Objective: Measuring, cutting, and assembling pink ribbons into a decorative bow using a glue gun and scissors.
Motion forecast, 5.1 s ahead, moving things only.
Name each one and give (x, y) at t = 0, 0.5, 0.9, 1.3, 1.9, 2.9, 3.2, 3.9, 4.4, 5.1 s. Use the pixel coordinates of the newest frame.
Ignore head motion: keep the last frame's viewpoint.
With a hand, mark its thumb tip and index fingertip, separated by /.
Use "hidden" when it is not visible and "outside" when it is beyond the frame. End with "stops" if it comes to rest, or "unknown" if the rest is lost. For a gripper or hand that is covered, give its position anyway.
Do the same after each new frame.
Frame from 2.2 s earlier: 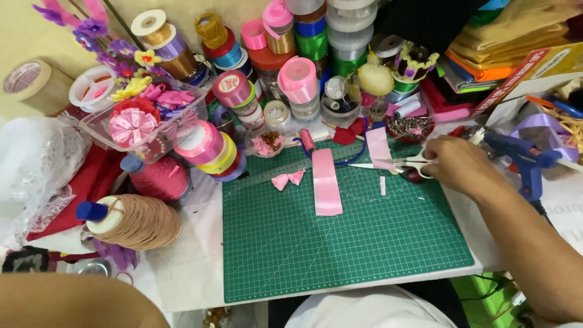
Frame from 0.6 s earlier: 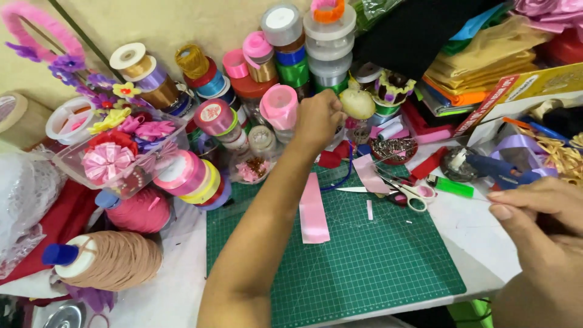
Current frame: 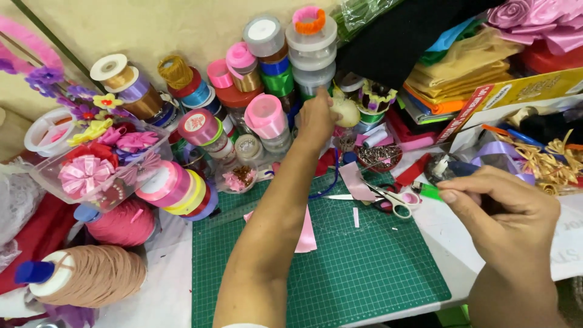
length of pink thread: (414, 185) (356, 139) (303, 147) (303, 157) (357, 133) (316, 154) (304, 163) (309, 168) (311, 168) (312, 148)
left hand: (338, 117)/(328, 104) (348, 138)/(348, 93) (276, 138)/(246, 99) (246, 154)/(228, 115) (256, 165)/(246, 117) (299, 172)/(289, 115) (296, 166)/(281, 112) (295, 164)/(281, 113) (294, 170)/(282, 117) (243, 156)/(254, 138)
right hand: (441, 186)/(446, 184) (352, 140)/(353, 136) (325, 147)/(325, 151) (349, 148)/(349, 153) (455, 88)/(458, 91) (348, 129)/(340, 114) (311, 175)/(310, 156) (318, 168)/(317, 155) (323, 158)/(322, 159) (343, 147)/(347, 153)

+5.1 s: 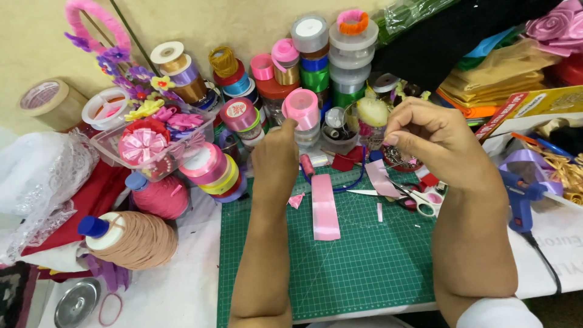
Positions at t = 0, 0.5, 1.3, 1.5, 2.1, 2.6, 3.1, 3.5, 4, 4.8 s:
length of pink thread: (351, 138) (359, 134) (366, 155) (362, 141) (351, 148) (371, 153) (365, 164) (372, 153) (369, 140) (371, 135)
left hand: (280, 143)/(292, 127) (279, 145)/(286, 131) (363, 154)/(365, 155) (342, 142)/(340, 146) (301, 149)/(299, 150) (316, 150)/(315, 129) (365, 160)/(370, 158) (361, 150)/(364, 152) (352, 145)/(358, 147) (347, 144)/(347, 150)
right hand: (385, 136)/(389, 142) (398, 134)/(400, 138) (370, 155)/(369, 160) (381, 147)/(383, 153) (388, 146)/(390, 150) (381, 150)/(384, 158) (368, 170)/(366, 170) (376, 153)/(377, 152) (376, 140)/(377, 139) (375, 135)/(378, 130)

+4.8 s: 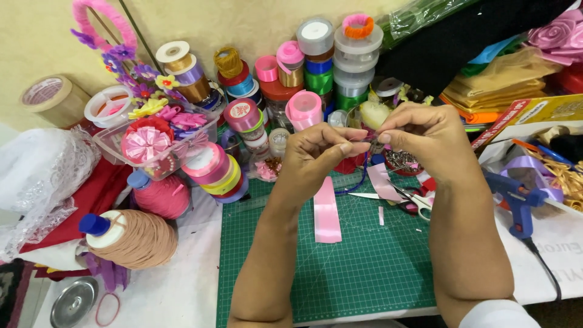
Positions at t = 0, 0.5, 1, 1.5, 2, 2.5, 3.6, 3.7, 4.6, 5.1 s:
length of pink thread: (373, 138) (375, 138) (375, 140) (375, 135) (375, 134) (370, 135) (362, 128) (359, 135) (359, 132) (359, 130)
left hand: (350, 145)/(350, 152) (355, 148)/(358, 150) (358, 149)/(361, 150) (357, 140)/(368, 124) (375, 143)/(380, 133) (363, 136)/(375, 144) (346, 129)/(358, 139) stops
right hand: (377, 137)/(380, 133) (375, 139)/(378, 130) (373, 142)/(376, 137) (377, 140)/(379, 136) (373, 136)/(375, 132) (368, 136)/(369, 133) (373, 132)/(369, 126) (365, 141)/(362, 132) (359, 126)/(360, 125) (360, 129)/(361, 114)

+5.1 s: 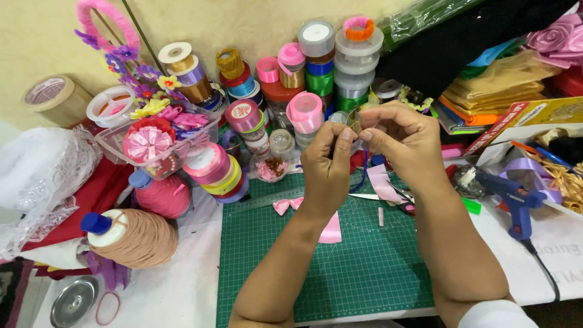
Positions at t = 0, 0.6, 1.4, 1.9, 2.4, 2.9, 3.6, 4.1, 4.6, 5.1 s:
left hand: (347, 131)/(358, 143) (350, 132)/(359, 148) (356, 133)/(363, 149) (352, 131)/(361, 147) (350, 131)/(359, 140) (355, 133)/(360, 146) (353, 134)/(359, 144) (344, 130)/(346, 129) (348, 125)/(363, 127) (347, 130)/(350, 130)
right hand: (360, 132)/(361, 117) (360, 134)/(358, 124) (363, 127)/(358, 127) (366, 125)/(361, 133) (361, 128)/(360, 137) (364, 126)/(362, 135) (362, 136)/(359, 130) (364, 121)/(364, 124) (362, 118)/(363, 122) (349, 131)/(354, 134)

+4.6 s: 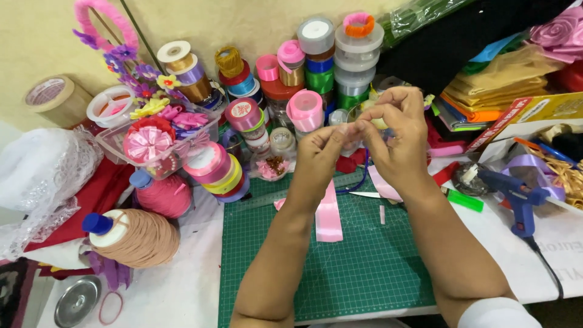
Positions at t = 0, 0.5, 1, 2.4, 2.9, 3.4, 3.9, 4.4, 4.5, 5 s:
length of pink thread: (356, 123) (349, 129) (349, 125) (340, 137) (353, 137) (352, 136) (350, 133) (343, 134) (341, 139) (353, 132)
left hand: (347, 122)/(363, 125) (347, 127)/(350, 127) (346, 128)/(358, 136) (337, 135)/(343, 136) (352, 141)/(356, 143) (353, 138)/(357, 138) (351, 142)/(342, 116) (350, 146)/(349, 135) (351, 145)/(351, 131) (344, 134)/(353, 133)
right hand: (362, 115)/(363, 119) (349, 128)/(354, 131) (357, 120)/(358, 125) (343, 132)/(344, 134) (357, 134)/(367, 122) (356, 129)/(352, 127) (355, 127)/(350, 130) (346, 138)/(343, 142) (346, 138)/(344, 143) (351, 138)/(351, 134)

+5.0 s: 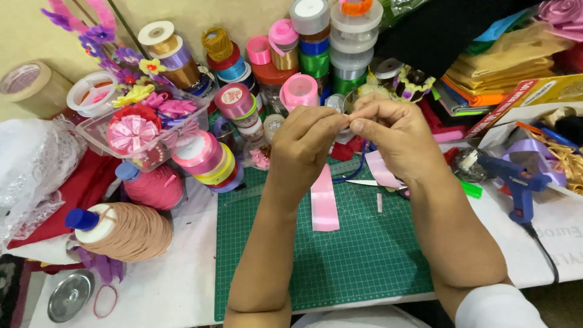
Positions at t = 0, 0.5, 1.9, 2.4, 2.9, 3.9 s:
length of pink thread: (350, 118) (345, 115) (299, 144) (261, 191) (230, 193) (213, 159)
left hand: (341, 121)/(351, 120) (324, 115)/(329, 121) (230, 153)/(230, 161) (209, 156)/(205, 162) (160, 158)/(155, 168) (14, 204)/(43, 200)
right hand: (348, 125)/(348, 121) (355, 113)/(351, 112) (362, 126)/(354, 125) (348, 172)/(340, 173) (337, 181)/(337, 181) (397, 123)/(395, 123)

